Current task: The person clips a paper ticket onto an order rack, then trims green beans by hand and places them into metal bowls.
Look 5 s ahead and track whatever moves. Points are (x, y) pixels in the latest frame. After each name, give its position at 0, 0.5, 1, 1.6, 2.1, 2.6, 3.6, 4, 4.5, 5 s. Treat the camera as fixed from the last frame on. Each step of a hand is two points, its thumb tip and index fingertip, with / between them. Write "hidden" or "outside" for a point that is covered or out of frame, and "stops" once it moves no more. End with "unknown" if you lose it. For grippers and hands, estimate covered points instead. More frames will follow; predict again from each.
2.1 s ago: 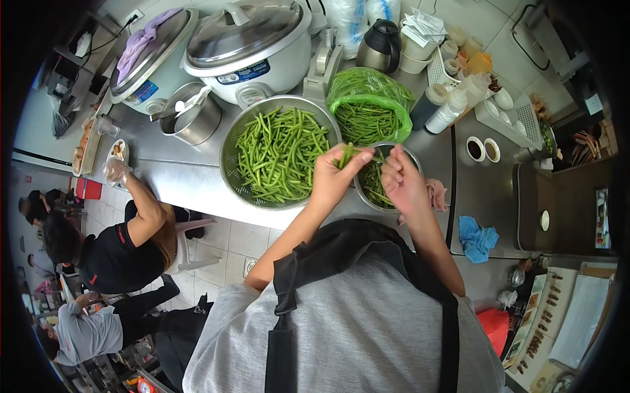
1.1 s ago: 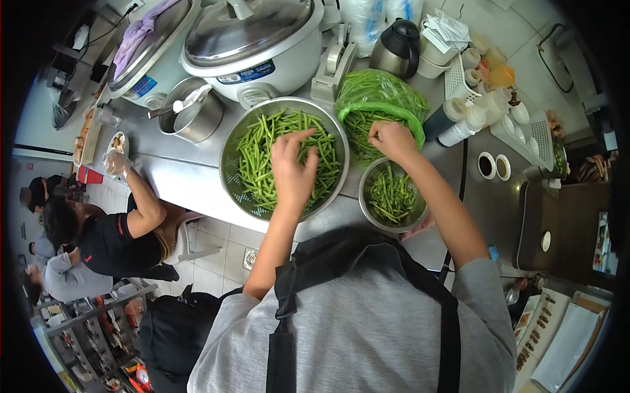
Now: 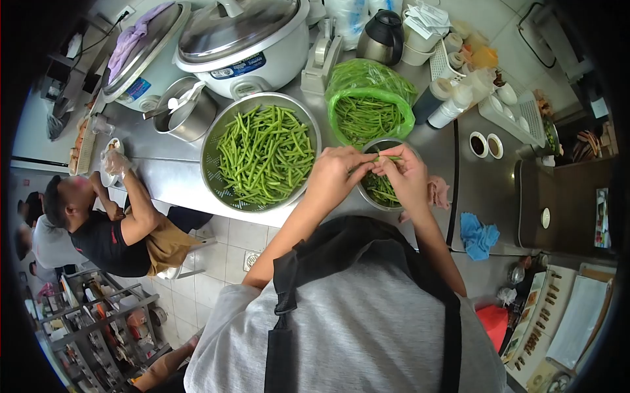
green bean: (379, 159) (370, 169) (380, 173) (365, 167) (322, 154) hidden hidden hidden hidden hidden
green bean: hidden hidden hidden hidden hidden hidden (363, 157) (381, 157) (367, 158) (373, 155)
left hand: (368, 171)/(370, 159) (360, 166)/(365, 156) (375, 179)/(377, 170) (361, 159)/(364, 154) (333, 158)/(329, 150) (368, 125)/(377, 118) (351, 156)/(356, 147) (376, 168)/(374, 161) (367, 152)/(365, 142) (371, 157)/(376, 143)
right hand: (380, 159)/(381, 154) (376, 178)/(379, 183) (388, 161)/(381, 166) (372, 174)/(365, 185) (407, 151)/(400, 154) (356, 183)/(353, 176) (373, 168)/(380, 171) (394, 146)/(389, 154) (370, 166)/(361, 173) (369, 166)/(373, 171)

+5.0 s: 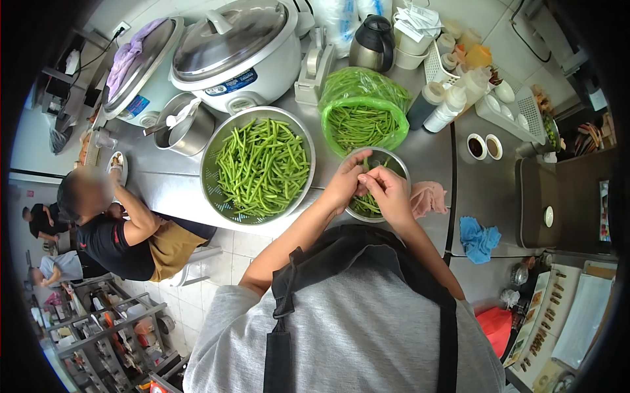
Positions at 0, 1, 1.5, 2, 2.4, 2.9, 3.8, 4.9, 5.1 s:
green bean: hidden hidden (373, 162) (370, 174) (384, 197) (365, 163) (368, 175) hidden hidden
left hand: (363, 167)/(369, 153) (355, 138)/(354, 131) (363, 162)/(370, 155) (369, 185)/(363, 174) (373, 205)/(372, 201) (366, 166)/(369, 169) (361, 183)/(359, 174) (364, 134)/(365, 130) (351, 130)/(349, 127)
right hand: (361, 177)/(365, 181) (377, 175)/(379, 173) (379, 169)/(381, 174) (380, 165)/(384, 170) (409, 147)/(411, 153) (369, 174)/(360, 182) (377, 173)/(372, 180) (378, 181)/(379, 177) (383, 168)/(383, 153)

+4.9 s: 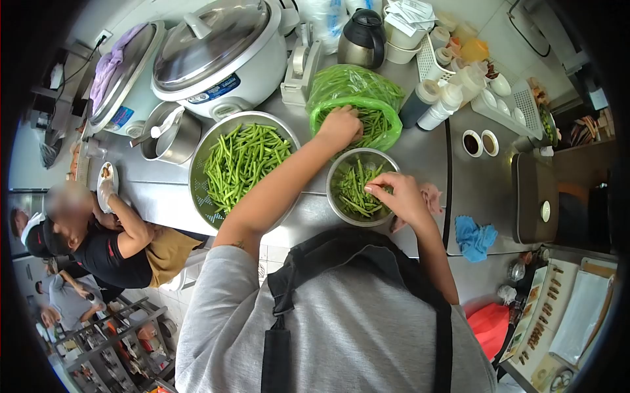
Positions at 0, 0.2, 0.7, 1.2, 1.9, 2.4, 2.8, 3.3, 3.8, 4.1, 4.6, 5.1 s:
green bean: hidden hidden (354, 161) (369, 182) (353, 175) (347, 186) hidden hidden hidden hidden hidden hidden
left hand: (355, 135)/(356, 132) (341, 134)/(339, 130) (345, 170)/(347, 148) (361, 191)/(364, 183) (353, 176)/(354, 165) (350, 168)/(358, 166) (332, 172)/(340, 169) (299, 194)/(300, 186) (313, 236)/(317, 228) (335, 209)/(342, 200) (345, 170)/(351, 156) (356, 175)/(357, 163)
right hand: (370, 187)/(371, 183) (375, 175)/(375, 158) (371, 175)/(373, 176) (383, 176)/(380, 186) (354, 194)/(346, 200) (351, 195)/(352, 191) (357, 186)/(359, 180) (368, 187)/(374, 185) (365, 181)/(365, 176) (370, 128)/(365, 125) (364, 129)/(365, 126) (373, 178)/(373, 176)

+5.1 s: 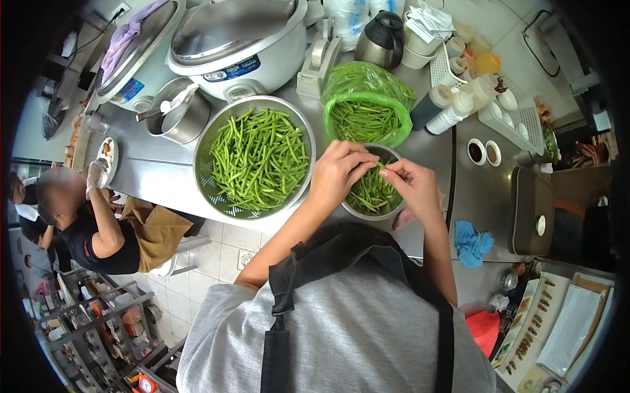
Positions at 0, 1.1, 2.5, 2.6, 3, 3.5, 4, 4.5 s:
green bean: hidden hidden hidden hidden hidden (381, 167) (366, 173) (372, 169)
left hand: (369, 166)/(372, 155) (357, 180)/(356, 152) (273, 149)/(269, 132) (261, 147)/(255, 130) (326, 155)/(327, 145) (376, 172)/(380, 161) (361, 165)/(361, 159) (360, 177)/(357, 164)
right hand: (385, 171)/(385, 169) (379, 183)/(377, 195) (382, 153)/(383, 156) (367, 128)/(370, 130) (358, 121)/(368, 123) (385, 172)/(388, 175) (392, 176)/(380, 180) (388, 166)/(376, 177)

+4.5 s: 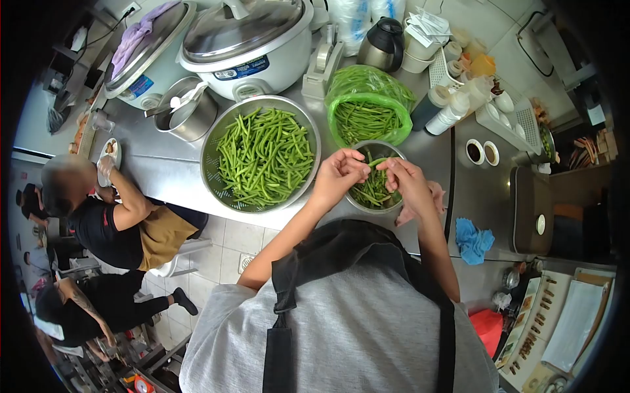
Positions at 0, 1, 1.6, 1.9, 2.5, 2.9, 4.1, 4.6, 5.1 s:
green bean: hidden hidden (358, 150) (349, 162) (351, 163) (352, 167) hidden hidden hidden
left hand: (364, 170)/(361, 158) (281, 139)/(280, 124) (354, 158)/(354, 149) (345, 146)/(348, 142) (346, 147)/(349, 140) (341, 152)/(351, 152) unknown
right hand: (390, 159)/(379, 170) (348, 112)/(353, 111) (365, 149)/(368, 152) (375, 166)/(364, 168) (365, 171)/(362, 184) (388, 157)/(383, 167) (361, 114)/(363, 113) (390, 145)/(391, 140) (368, 172)/(368, 173)

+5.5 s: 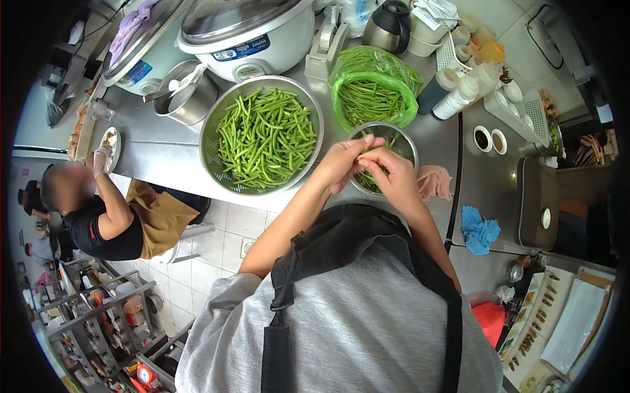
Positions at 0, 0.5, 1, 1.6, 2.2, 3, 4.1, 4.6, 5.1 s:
green bean: (364, 151) (383, 146) hidden hidden hidden hidden hidden hidden hidden
green bean: hidden hidden hidden hidden (374, 139) (361, 144) (323, 128) (334, 108) (347, 118)
green bean: hidden hidden hidden hidden hidden hidden hidden (369, 101) (365, 128)
left hand: (369, 137)/(382, 145) (369, 154)/(381, 140) (365, 160)/(371, 149) (307, 129)/(303, 108) (367, 139)/(376, 124) (363, 136)/(364, 133) (333, 129)/(336, 124) (344, 111)/(348, 108) (365, 115)/(366, 128)
right hand: (366, 161)/(367, 158) (384, 147)/(379, 162) (393, 143)/(387, 145) (370, 90)/(380, 94) (373, 149)/(383, 155) (382, 150)/(372, 160) (359, 111)/(368, 112) (368, 107)/(377, 108) (382, 136)/(378, 140)

